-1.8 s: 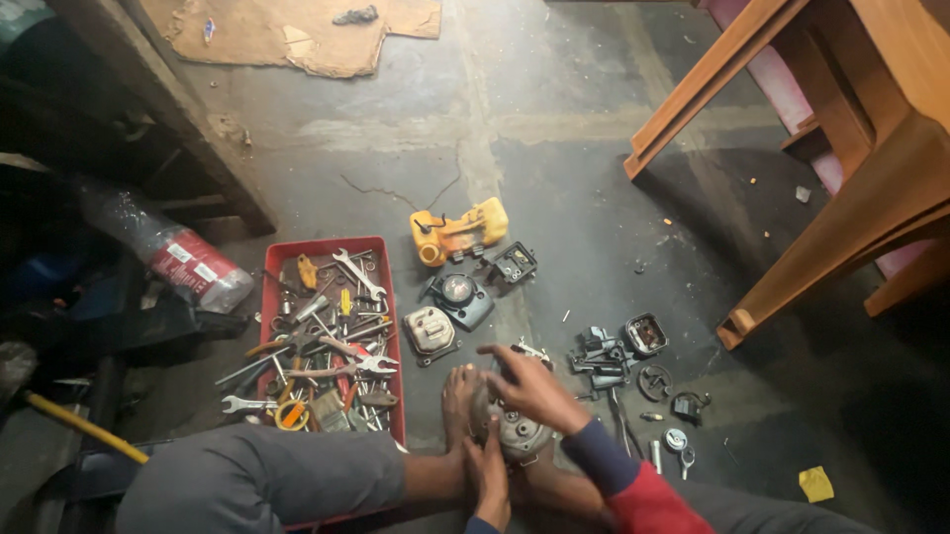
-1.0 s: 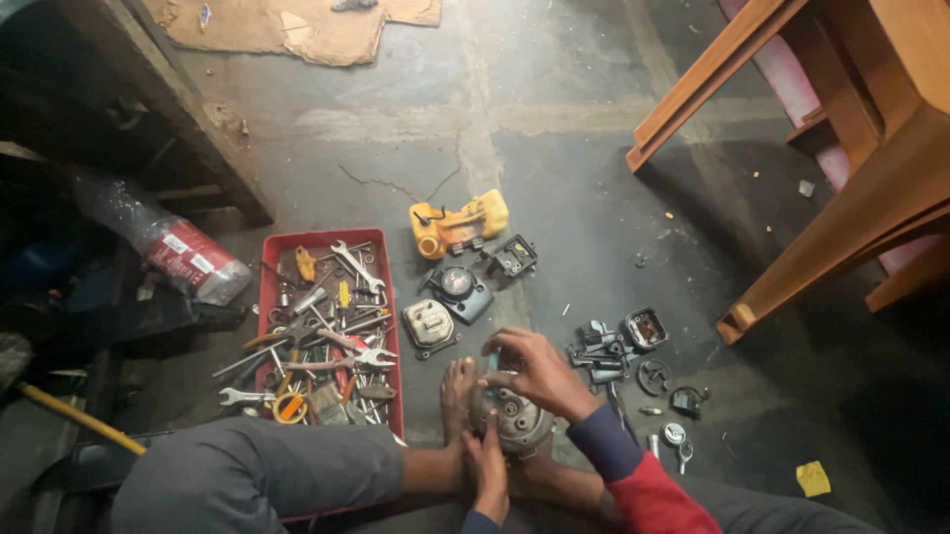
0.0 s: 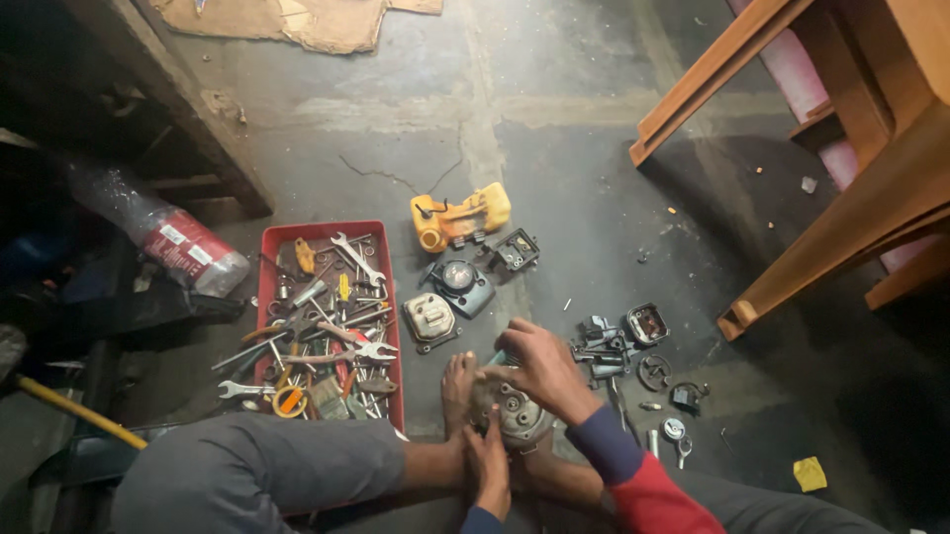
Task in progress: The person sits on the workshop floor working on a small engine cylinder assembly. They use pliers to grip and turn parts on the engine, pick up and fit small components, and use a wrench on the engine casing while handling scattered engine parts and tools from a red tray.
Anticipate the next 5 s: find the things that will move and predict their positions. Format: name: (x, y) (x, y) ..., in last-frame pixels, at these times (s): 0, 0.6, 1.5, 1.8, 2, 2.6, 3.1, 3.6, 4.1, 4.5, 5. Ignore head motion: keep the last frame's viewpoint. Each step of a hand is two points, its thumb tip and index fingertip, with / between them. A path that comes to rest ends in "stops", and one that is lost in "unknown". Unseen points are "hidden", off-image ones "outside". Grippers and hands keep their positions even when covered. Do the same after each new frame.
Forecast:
left hand: (494, 411)/(469, 416) (492, 406)/(467, 405) (495, 401)/(461, 416) (493, 405)/(463, 422) (493, 406)/(466, 422) (495, 406)/(465, 419) (488, 414)/(472, 404) (488, 416)/(478, 414) (490, 419)/(479, 414) (495, 412)/(457, 406) (497, 409)/(472, 388)
right hand: (487, 371)/(500, 347) (501, 380)/(473, 351) (491, 379)/(480, 364) (486, 373)/(470, 348) (487, 372)/(473, 347) (490, 376)/(476, 361) (619, 368)/(610, 332) (612, 510)/(615, 484) outside outside outside

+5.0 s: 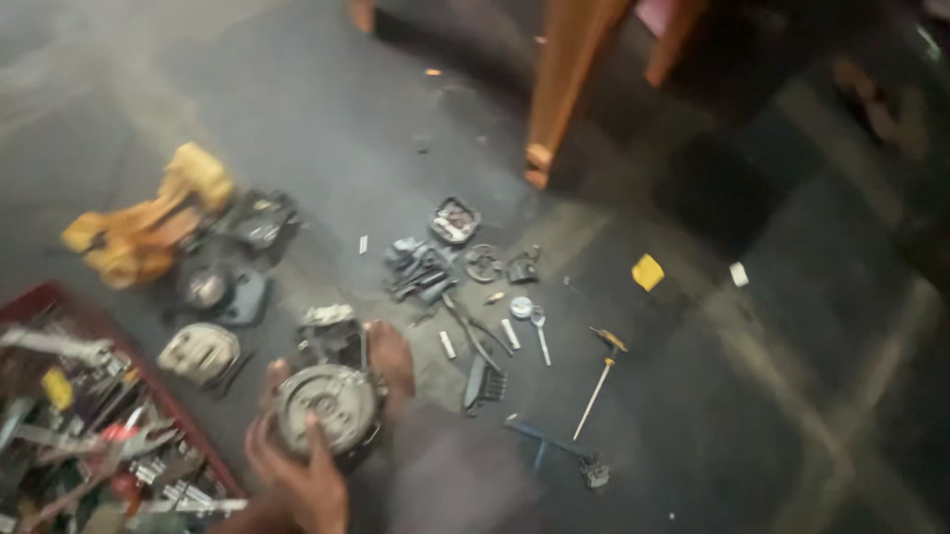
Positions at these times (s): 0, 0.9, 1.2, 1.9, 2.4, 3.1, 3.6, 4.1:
left hand: (313, 419)/(271, 415) (410, 291)/(420, 244) (255, 248)/(253, 209) (216, 378)/(223, 335) (145, 380)/(130, 364) (268, 251)/(267, 241) (273, 240)/(277, 235) (271, 217)/(277, 198)
right hand: (476, 497)/(476, 464) (484, 476)/(484, 452) (487, 440)/(488, 422) (480, 245)/(485, 234) (484, 288)/(483, 276) (437, 341)/(434, 330) (453, 357)/(449, 348) (450, 360)/(445, 351)

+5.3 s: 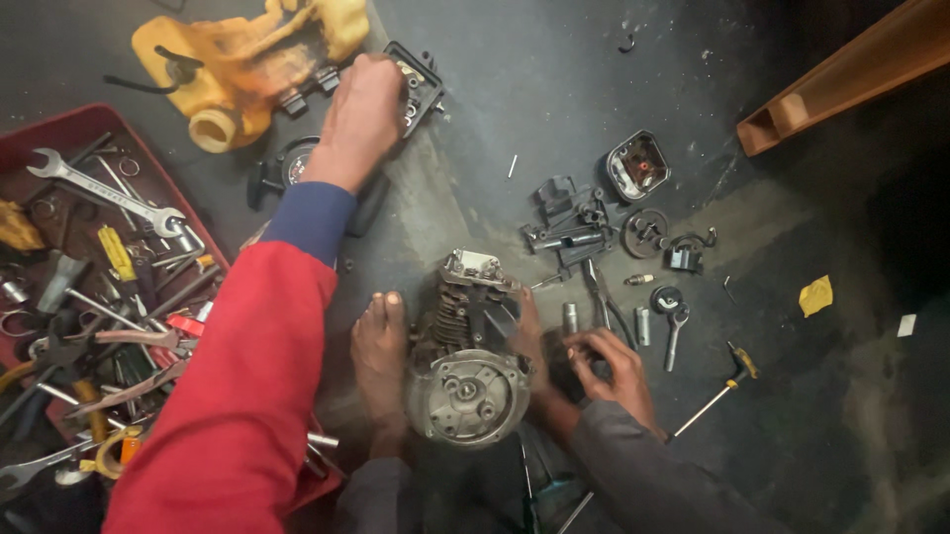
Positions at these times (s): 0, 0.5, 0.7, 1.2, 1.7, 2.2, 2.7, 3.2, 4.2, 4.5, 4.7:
small metal bolt: hidden hidden hidden hidden hidden (545, 285) (501, 320) (383, 338) hidden hidden hidden
left hand: (385, 100)/(394, 92) (397, 105)/(388, 84) (404, 103)/(388, 90) (391, 103)/(391, 87) (389, 98)/(388, 97) (522, 286)/(545, 256) (485, 329)/(497, 301) (377, 349)/(375, 330) (405, 382)/(417, 356) (411, 383)/(419, 356) (431, 414)/(439, 398)
right hand: (572, 354)/(571, 341) (571, 351)/(568, 337) (569, 350)/(568, 335) (569, 350)/(566, 337) (570, 352)/(567, 338) (584, 306)/(569, 281) (524, 343)/(518, 309) (507, 407)/(465, 386) (501, 409)/(470, 394) (503, 412)/(467, 398) (531, 364)/(508, 340)

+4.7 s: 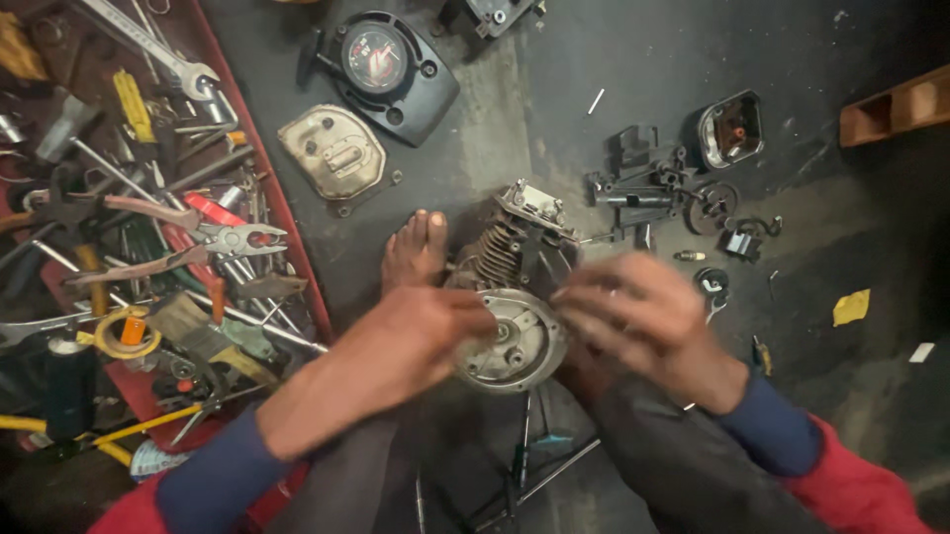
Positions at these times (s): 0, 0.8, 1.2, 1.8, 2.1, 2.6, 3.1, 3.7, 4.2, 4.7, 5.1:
small metal bolt: hidden (602, 306) (565, 316) (557, 316) (526, 330) hidden hidden hidden hidden hidden hidden
left hand: (469, 352)/(481, 337) (488, 354)/(494, 333) (485, 354)/(491, 334) (486, 357)/(498, 336) (476, 357)/(509, 328) (459, 358)/(486, 327) (416, 339)/(435, 303) (421, 336)/(437, 297) (422, 334)/(436, 297) (432, 324)/(442, 288) (448, 364)/(471, 279)
right hand: (585, 321)/(571, 291) (607, 319)/(612, 299) (585, 336)/(573, 312) (578, 335)/(566, 311) (562, 359)/(536, 329) (555, 371)/(517, 341) (533, 369)/(495, 343) (529, 361)/(512, 337) (540, 357)/(515, 333) (542, 360)/(505, 337) (534, 358)/(510, 340)

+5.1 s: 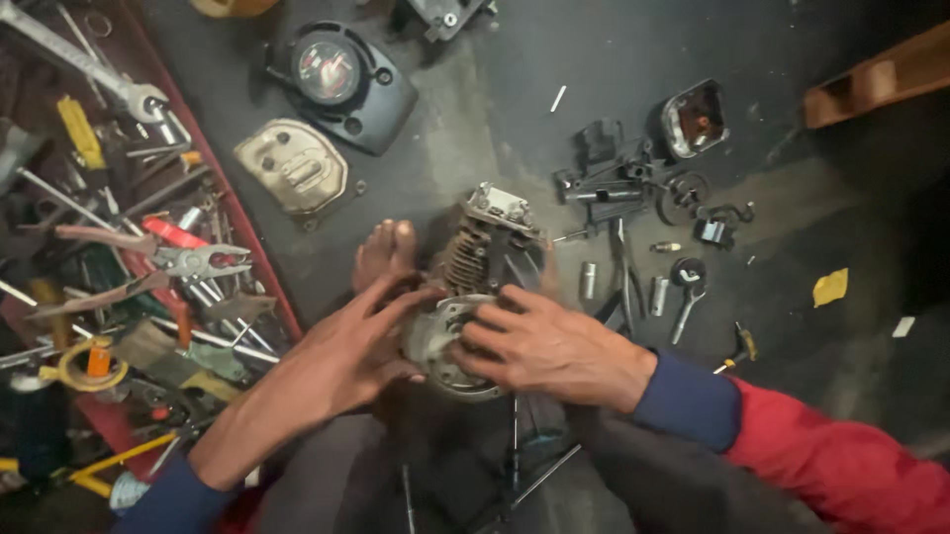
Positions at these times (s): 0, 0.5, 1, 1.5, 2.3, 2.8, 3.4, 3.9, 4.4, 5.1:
small engine cylinder assembly: (477, 294) (481, 298) (470, 256) (475, 240) (473, 239) (470, 292) (466, 295) (477, 297) (475, 299) (468, 304)
teal-handled T-wrench: (537, 430) hidden hidden hidden hidden hidden hidden hidden (658, 360) (564, 276)
left hand: (419, 378)/(436, 290) (421, 378)/(444, 292) (398, 307)/(421, 261) (403, 273)/(424, 249) (409, 282)/(419, 242) (434, 343)/(454, 318) (429, 370)/(462, 340) (434, 359)/(464, 329) (435, 369)/(473, 331) (418, 362)/(458, 333)
right hand: (507, 366)/(482, 349) (520, 368)/(499, 356) (489, 329)/(466, 321) (487, 305)/(456, 289) (485, 293)/(462, 282) (680, 322)/(687, 321) (497, 251)/(500, 220) (504, 254)/(504, 228) (592, 266)/(593, 230) (619, 269)/(609, 245)

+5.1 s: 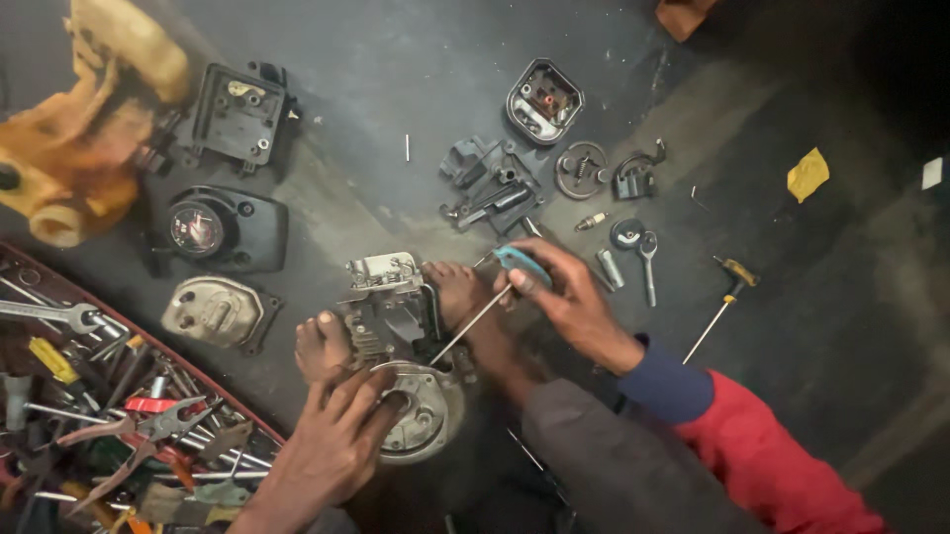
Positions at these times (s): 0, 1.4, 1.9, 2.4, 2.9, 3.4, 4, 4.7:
small engine cylinder assembly: (401, 363) (412, 309) (410, 300) (409, 305) (418, 354) (412, 361) (406, 368) (404, 373)
teal-handled T-wrench: (499, 292) (520, 241) (496, 249) (470, 278) (454, 321) (461, 332) stops
chrome ratchet wrench: (649, 266) (649, 266) (649, 266) (649, 266) (649, 266) (649, 266) (649, 266) (686, 262)
left hand: (373, 436)/(397, 396) (412, 343)/(373, 324) (413, 335)/(370, 322) (409, 337)/(369, 321) (399, 371)/(366, 344) (387, 381)/(355, 352) (382, 385)/(363, 368) (392, 388)/(370, 367)
right hand: (513, 277)/(500, 256) (534, 225)/(530, 206) (500, 234)/(492, 217) (469, 281)/(458, 271) (463, 328)/(446, 313) (477, 335)/(457, 315) (674, 293)/(675, 284) (664, 243)/(681, 229)

